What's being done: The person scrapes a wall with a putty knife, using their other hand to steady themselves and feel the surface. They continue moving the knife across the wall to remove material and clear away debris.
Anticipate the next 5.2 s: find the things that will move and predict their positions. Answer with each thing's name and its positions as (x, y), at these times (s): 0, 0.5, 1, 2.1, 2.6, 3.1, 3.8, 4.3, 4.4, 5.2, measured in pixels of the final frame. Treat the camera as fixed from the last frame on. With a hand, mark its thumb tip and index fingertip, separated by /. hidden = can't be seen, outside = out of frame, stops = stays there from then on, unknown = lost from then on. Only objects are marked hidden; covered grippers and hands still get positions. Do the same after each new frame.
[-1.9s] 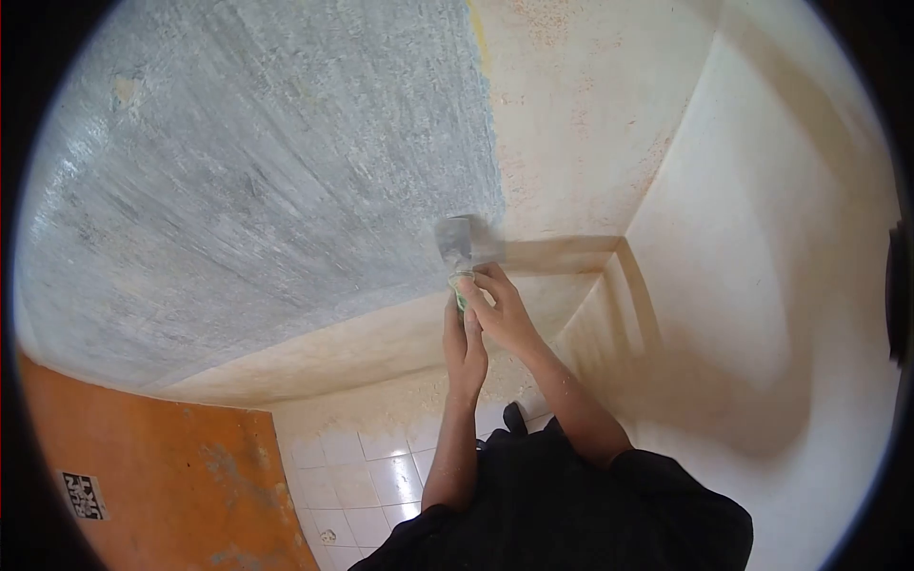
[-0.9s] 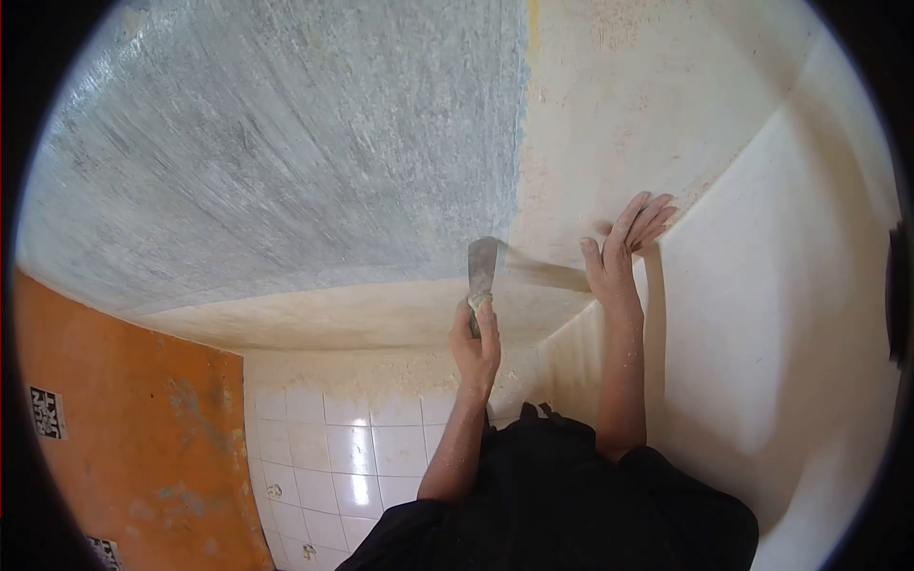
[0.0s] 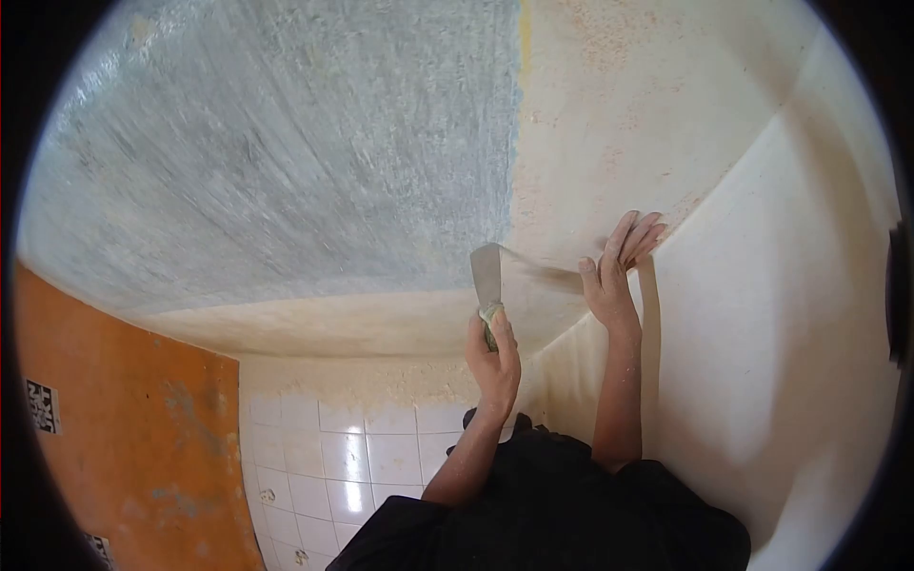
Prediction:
putty knife with green handle: (488, 294) (489, 287) (485, 271) (479, 265) (477, 282) (472, 284) (485, 278) stops
left hand: (499, 312)/(502, 311) (499, 308)/(500, 308) (498, 296)/(501, 292) (489, 287)/(496, 290) (483, 299)/(492, 309) (474, 305)/(486, 314) (490, 299)/(499, 306) (493, 305)/(501, 308) (496, 299)/(504, 303) (498, 301)/(506, 301)

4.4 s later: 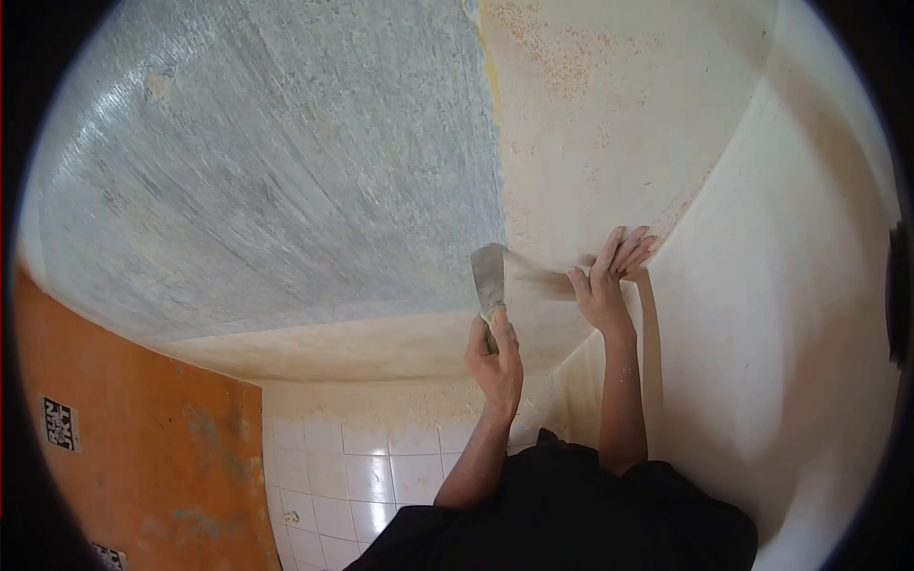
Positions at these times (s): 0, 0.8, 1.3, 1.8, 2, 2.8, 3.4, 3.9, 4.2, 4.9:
putty knife with green handle: (491, 295) (492, 296) (489, 309) (492, 314) (493, 308) (492, 302) (494, 302) (493, 303) (493, 300) (492, 315)

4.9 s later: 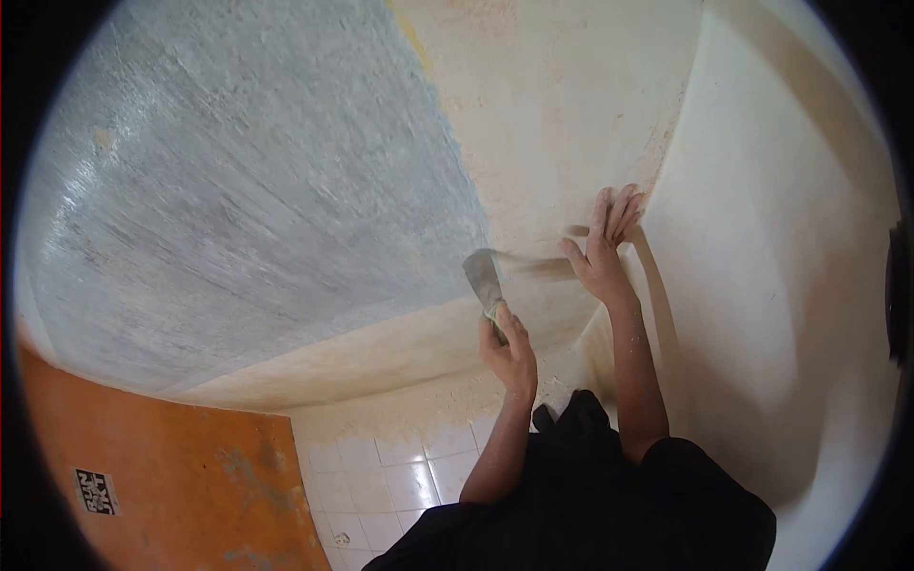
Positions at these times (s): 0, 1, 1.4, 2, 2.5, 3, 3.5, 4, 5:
right hand: (558, 240)/(604, 189) (581, 224)/(609, 190) stops

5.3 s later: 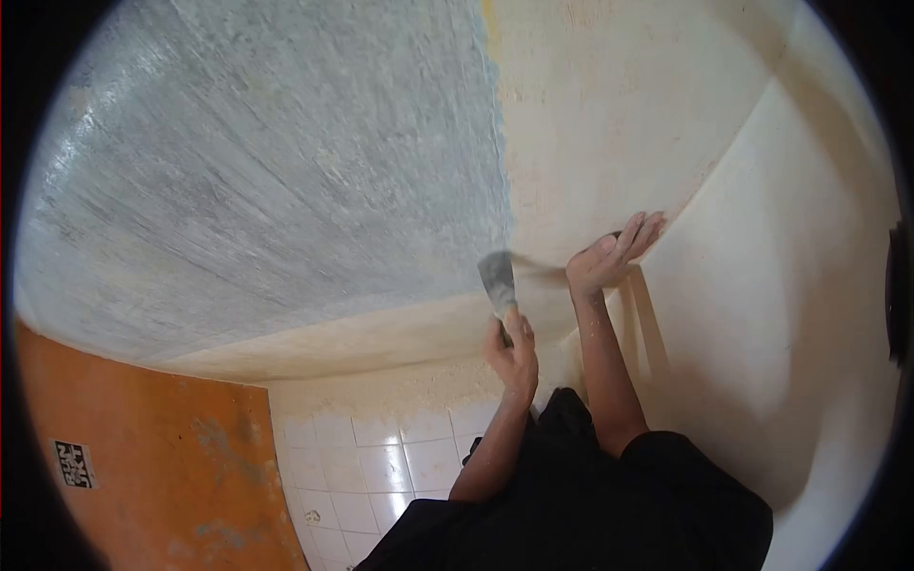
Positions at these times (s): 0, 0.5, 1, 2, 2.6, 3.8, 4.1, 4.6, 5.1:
left hand: (510, 312)/(517, 314) (510, 316)/(521, 322) (505, 312)/(520, 313) (509, 313)/(522, 319) (508, 312)/(524, 315) (513, 311)/(525, 312) (510, 307)/(523, 308) (505, 330)/(519, 336) (513, 318)/(526, 330)

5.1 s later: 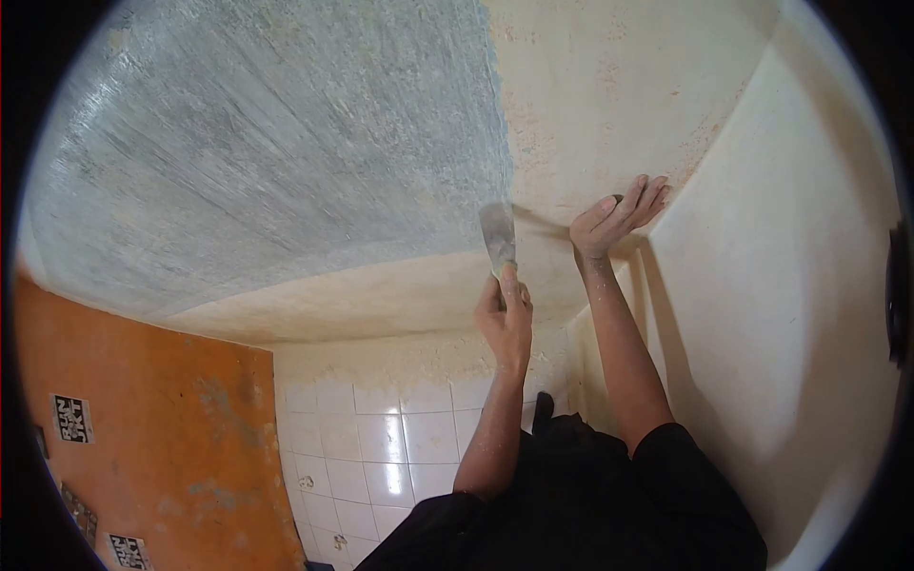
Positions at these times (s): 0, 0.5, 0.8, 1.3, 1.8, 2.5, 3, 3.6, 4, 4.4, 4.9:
putty knife with green handle: (503, 253) (501, 257) (501, 262) (496, 255) (497, 263) (496, 272) (503, 264) stops

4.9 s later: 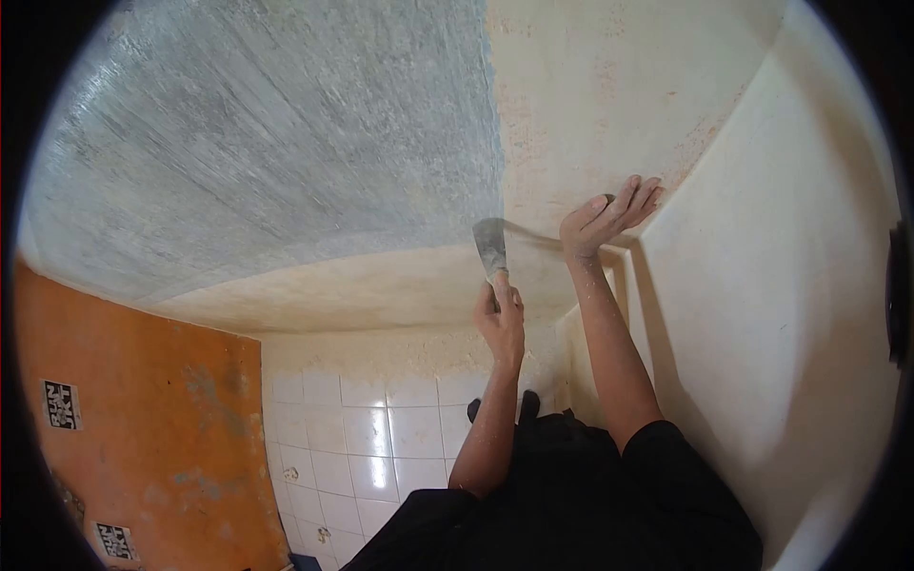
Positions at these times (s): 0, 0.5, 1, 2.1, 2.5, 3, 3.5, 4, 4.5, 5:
putty knife with green handle: (494, 263) (492, 262) (490, 257) (464, 270) (466, 269) (472, 262) (466, 260) (459, 256) (468, 248) (471, 243)
left hand: (503, 274)/(514, 285) (500, 274)/(514, 284) (496, 274)/(510, 288) (457, 288)/(464, 287) (452, 283)/(468, 289) (457, 279)/(465, 276) (453, 278)/(461, 273) (447, 272)/(454, 268) (455, 266)/(460, 262) (455, 258)/(459, 254)
right hand: (603, 196)/(638, 174) (602, 196)/(637, 174) (601, 198)/(637, 175) (575, 211)/(634, 185) unknown

